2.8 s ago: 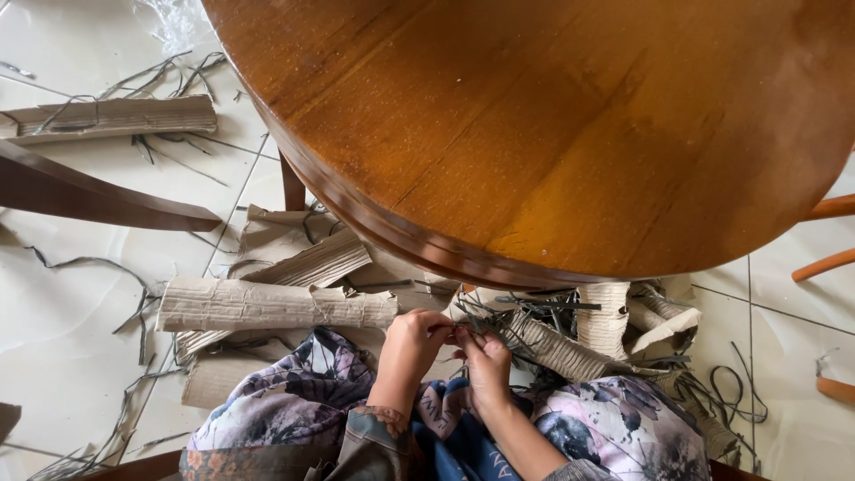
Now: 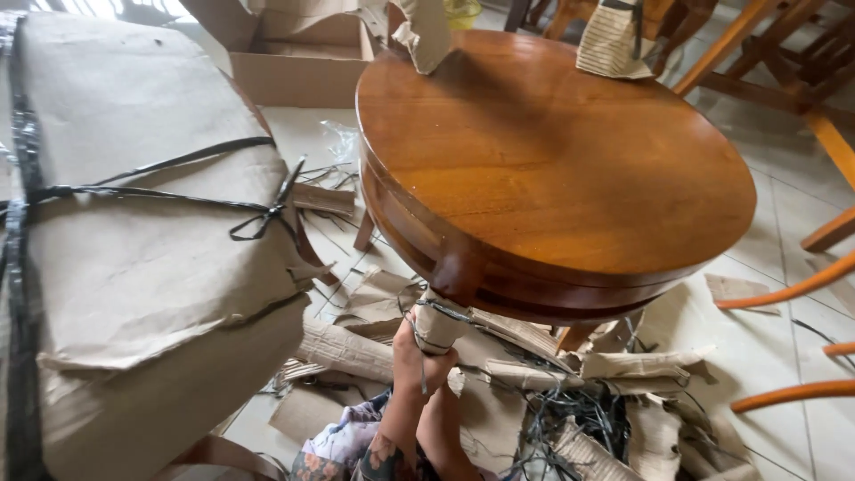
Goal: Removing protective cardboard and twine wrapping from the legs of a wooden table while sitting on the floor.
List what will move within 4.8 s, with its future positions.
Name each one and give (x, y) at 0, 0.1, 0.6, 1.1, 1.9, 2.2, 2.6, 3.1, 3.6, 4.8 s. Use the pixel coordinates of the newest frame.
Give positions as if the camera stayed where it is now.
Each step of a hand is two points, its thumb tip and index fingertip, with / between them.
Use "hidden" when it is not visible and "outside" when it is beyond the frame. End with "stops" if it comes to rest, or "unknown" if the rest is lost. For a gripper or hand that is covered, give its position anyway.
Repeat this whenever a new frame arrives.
round wooden table: (550, 180) (551, 178) (565, 168) (550, 180) (509, 166) (525, 159) (565, 172) (587, 188) (587, 195) (514, 175)
left hand: (448, 349)/(439, 312) (447, 351)/(436, 314) (442, 331)/(436, 296) (438, 328)/(428, 308) (419, 324)/(395, 305) (415, 310)/(392, 293) (415, 291)/(405, 263) (419, 267)/(410, 234) (416, 265)/(409, 229) (552, 389)/(532, 357)

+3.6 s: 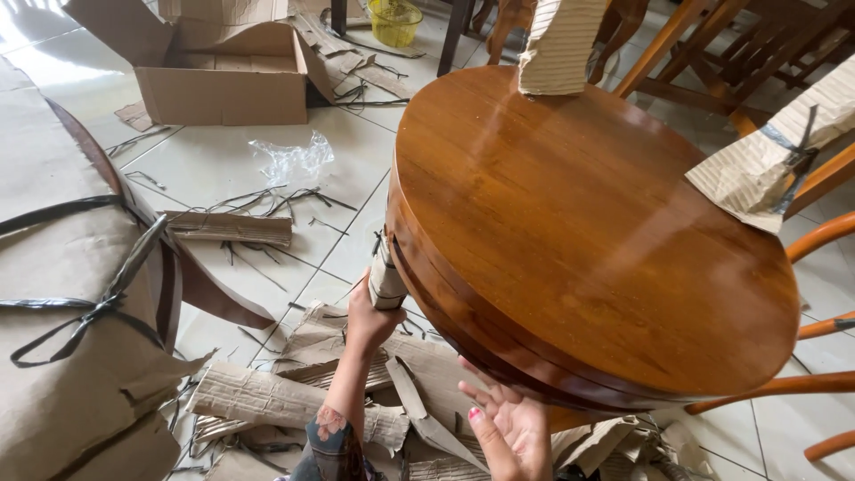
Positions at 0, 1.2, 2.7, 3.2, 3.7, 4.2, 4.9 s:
round wooden table: (590, 238) (515, 217) (526, 229) (509, 223) (549, 232) stops
corrugated cardboard sleeve: hidden hidden hidden (496, 469) (502, 456) (511, 464) (488, 399)
left hand: (398, 311)/(387, 269) (561, 440)/(534, 403) (498, 415)/(489, 375) (497, 416)/(487, 376) (481, 445)/(475, 385) outside/(516, 397) (497, 419)/(483, 371)

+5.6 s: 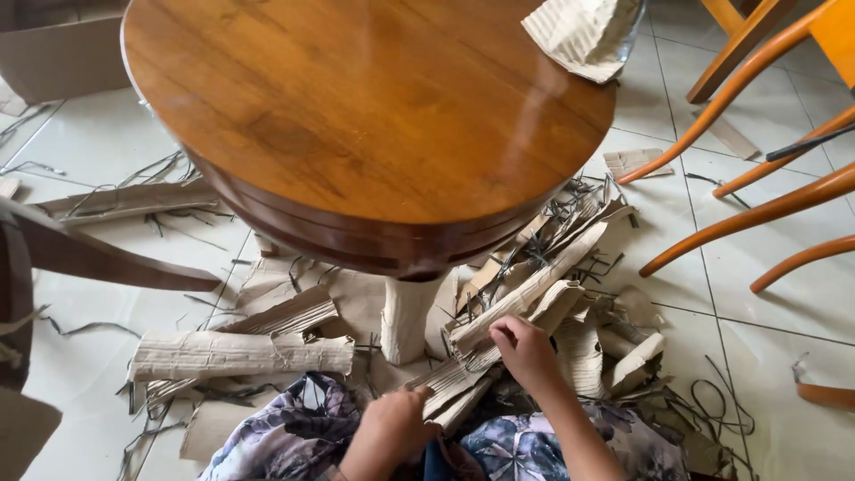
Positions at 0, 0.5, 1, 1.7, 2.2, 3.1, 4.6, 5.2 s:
corrugated cardboard sleeve: (407, 318) (407, 318) (407, 318) (407, 318) (407, 318) (408, 288) (370, 283) (370, 283)
black twine strand: hidden hidden (427, 325) (490, 362) (450, 378) hidden (421, 296) (439, 296)
right hand: (491, 330)/(491, 331) (384, 382)/(400, 379) (456, 349)/(447, 346) (524, 359)/(516, 356) (482, 398)/(473, 391) (426, 290)/(415, 262) (439, 302)/(452, 292) (417, 329)/(425, 314)

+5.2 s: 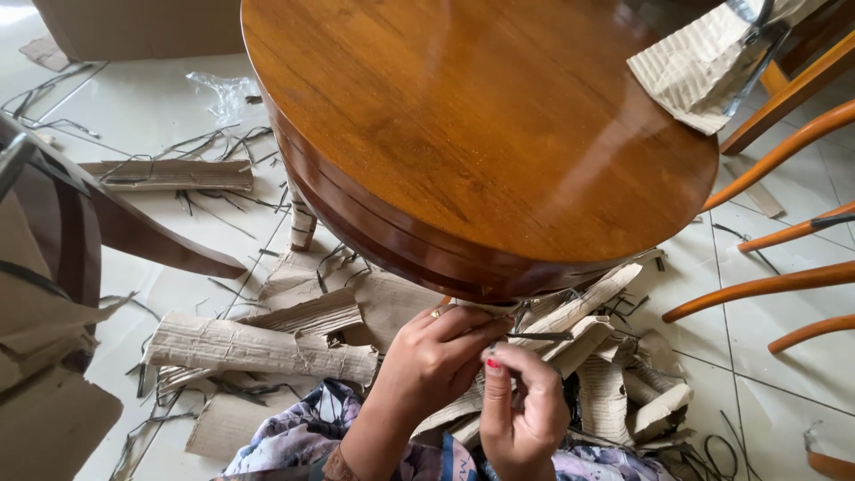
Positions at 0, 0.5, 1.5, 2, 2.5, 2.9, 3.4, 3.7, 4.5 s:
black twine strand: (521, 335) (499, 344) (501, 329) (459, 334) (472, 315) (475, 321) (475, 322) (477, 332) (464, 337)
left hand: (496, 350)/(506, 328) (488, 345)/(498, 333) (491, 339)/(489, 338) (425, 297)/(436, 304) (432, 303)/(442, 293) (460, 321)/(461, 318) (452, 316)/(452, 311) (461, 331)/(445, 332) (457, 341)/(463, 322)
right hand: (492, 364)/(505, 351) (507, 350)/(512, 333) (523, 338)/(504, 335) (461, 370)/(458, 369) (498, 344)/(496, 346) (497, 352)/(491, 355) (486, 364)/(479, 379) (459, 373)/(459, 387) (471, 346)/(472, 330)

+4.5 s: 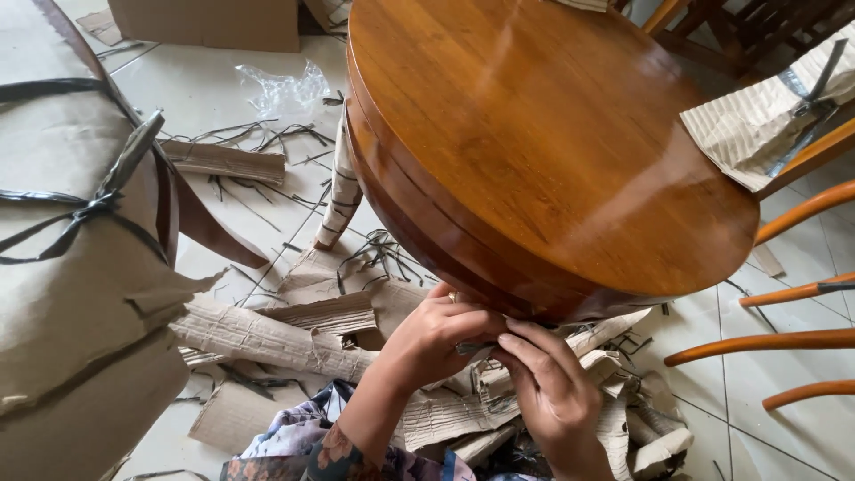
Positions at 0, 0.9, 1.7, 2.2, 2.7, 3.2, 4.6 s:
black twine strand: (481, 346) (504, 325) (501, 328) (499, 326) (525, 335) (528, 329) (528, 329)
left hand: (486, 349)/(496, 331) (496, 343)/(478, 315) (491, 343)/(467, 306) (486, 346)/(452, 294) (474, 315)/(458, 300) (469, 457)/(468, 445) (408, 375)/(386, 379)
right hand: (500, 356)/(505, 340) (508, 341)/(519, 328) (507, 351)/(510, 337) (497, 353)/(505, 342) (543, 371)/(556, 356) (600, 388)/(603, 373) (589, 405)/(591, 389)

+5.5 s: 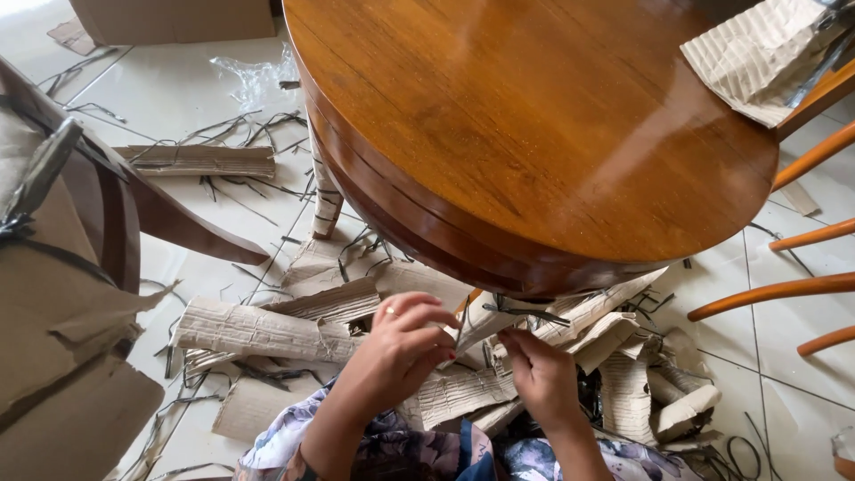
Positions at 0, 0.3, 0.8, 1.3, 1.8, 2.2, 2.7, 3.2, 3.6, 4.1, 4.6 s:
black twine strand: (464, 334) (484, 360) (467, 378) (471, 345) (490, 350) (477, 349) (494, 371) (483, 383) (472, 337) (484, 355) (493, 361)
left hand: (456, 349)/(453, 354) (478, 364)/(498, 355) (484, 356)/(492, 357) (467, 354)/(473, 352) (461, 361)/(463, 362) (468, 366)/(468, 367) (471, 359)/(473, 354) (467, 368)/(471, 362) (470, 386)/(476, 386) (480, 341)/(481, 349) (492, 346)/(489, 349)
right hand: (503, 344)/(496, 339) (489, 381)/(485, 372) (492, 365)/(492, 340) (481, 350)/(477, 339) (487, 371)/(474, 347) (480, 357)/(491, 345) (514, 397)/(506, 395) (497, 413)/(486, 412) (483, 346)/(464, 351) (479, 376)/(467, 392) (486, 396)/(483, 396)

